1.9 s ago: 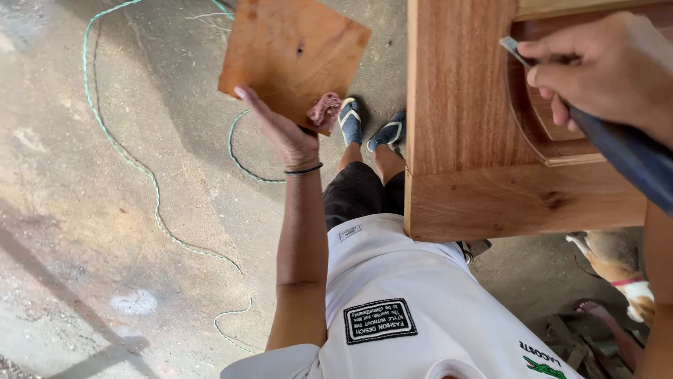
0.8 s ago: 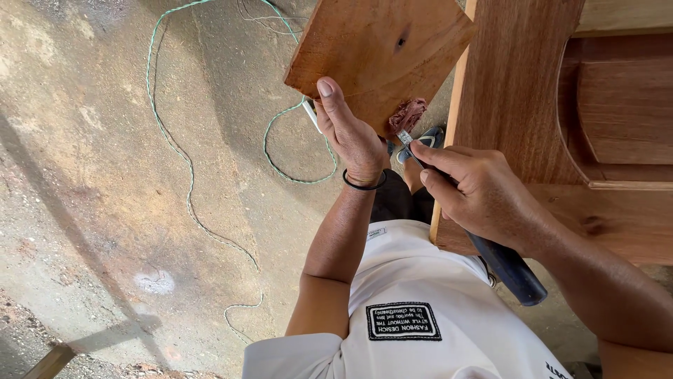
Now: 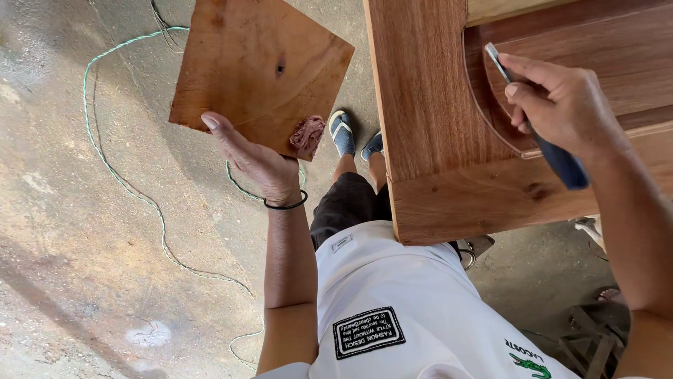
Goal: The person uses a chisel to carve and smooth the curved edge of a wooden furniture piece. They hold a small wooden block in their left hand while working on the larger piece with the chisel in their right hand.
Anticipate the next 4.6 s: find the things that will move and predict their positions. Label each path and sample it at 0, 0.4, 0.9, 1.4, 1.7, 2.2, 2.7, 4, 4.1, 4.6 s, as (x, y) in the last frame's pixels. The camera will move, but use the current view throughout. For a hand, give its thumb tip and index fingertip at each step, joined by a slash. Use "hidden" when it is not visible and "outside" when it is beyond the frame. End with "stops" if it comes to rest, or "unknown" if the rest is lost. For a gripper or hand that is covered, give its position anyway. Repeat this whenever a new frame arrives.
square wooden board with pink putty: (261, 76) (265, 81) (261, 87) (267, 83) (271, 81) (260, 89) (265, 87) (265, 96) (265, 97) (250, 99)
chisel with dark handle: (536, 121) (591, 32) (567, 35) (568, 36) (580, 37) (574, 55) (556, 107) (575, 81) (572, 60) (573, 49)
left hand: (228, 128)/(205, 108) (250, 133)/(214, 124) (256, 135)/(220, 133) (262, 134)/(223, 130) (278, 130)/(225, 129) (212, 138)/(215, 109) (220, 134)/(214, 109) (218, 136)/(221, 108) (218, 137)/(219, 110) (260, 146)/(214, 145)
right hand: (508, 91)/(500, 56) (547, 49)/(508, 39) (546, 53)/(505, 40) (550, 63)/(503, 34) (527, 57)/(495, 42) (545, 57)/(518, 42) (503, 66)/(498, 50) (512, 61)/(501, 52) (518, 52)/(512, 57) (548, 75)/(524, 76)

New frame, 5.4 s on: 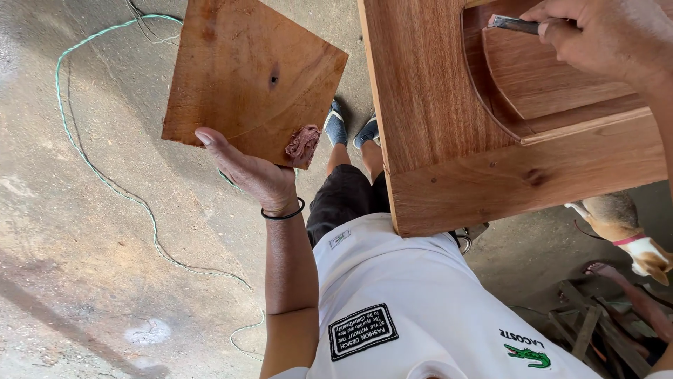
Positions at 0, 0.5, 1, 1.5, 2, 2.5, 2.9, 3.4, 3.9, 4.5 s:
square wooden board with pink putty: (252, 81) (246, 78) (246, 81) (267, 64) (292, 54) outside outside outside outside outside
chisel with dark handle: (584, 34) (579, 20) (585, 41) (540, 119) (538, 154) (516, 149) (478, 166) (491, 163) (511, 154) (525, 107)
left hand: (203, 140)/(195, 108) (246, 134)/(197, 133) (196, 141)/(185, 113) (320, 133)/(218, 121) (235, 108)/(213, 70) outside outside outside outside outside
right hand: (544, 26)/(527, 20) (545, 16)/(528, 16) (555, 29)/(532, 22) (525, 107)/(517, 89) (521, 123)/(519, 99) (519, 113)/(518, 93) (500, 135)/(505, 119) (515, 145)/(523, 136) (536, 137)/(540, 131) (551, 94)/(558, 88)

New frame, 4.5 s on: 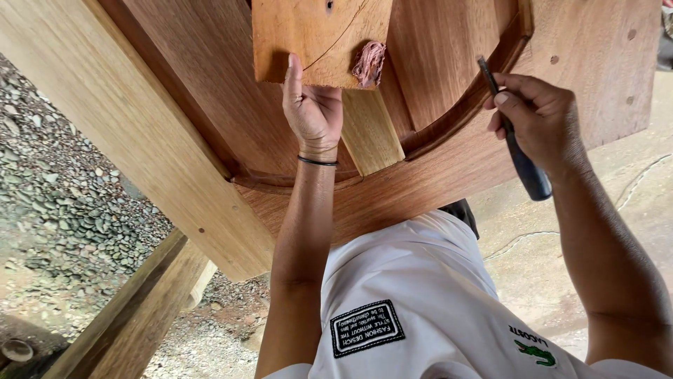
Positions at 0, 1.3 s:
square wooden board with pink putty: (320, 26) outside
chisel with dark handle: (510, 130) (478, 189)
left hand: (296, 61)/(296, 57) (352, 52)/(345, 29)
right hand: (497, 95)/(490, 79) (450, 153)/(442, 131)

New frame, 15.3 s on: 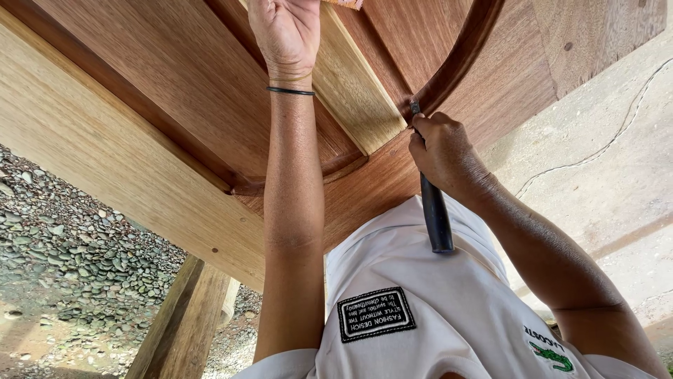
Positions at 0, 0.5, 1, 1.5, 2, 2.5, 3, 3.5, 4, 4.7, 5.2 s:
chisel with dark handle: (429, 177) (433, 175) (490, 139) (469, 137) (475, 155) (491, 146) (486, 142) (491, 127) (501, 139) stops
right hand: (416, 134)/(415, 135) (416, 131)/(414, 138) (468, 104)/(461, 79) (443, 84)/(437, 62) (425, 104)/(414, 90) (466, 111)/(460, 91) (455, 109)/(448, 90) (458, 107)/(445, 90) (459, 106)/(451, 89) (462, 108)/(453, 91) (463, 99)/(454, 83)

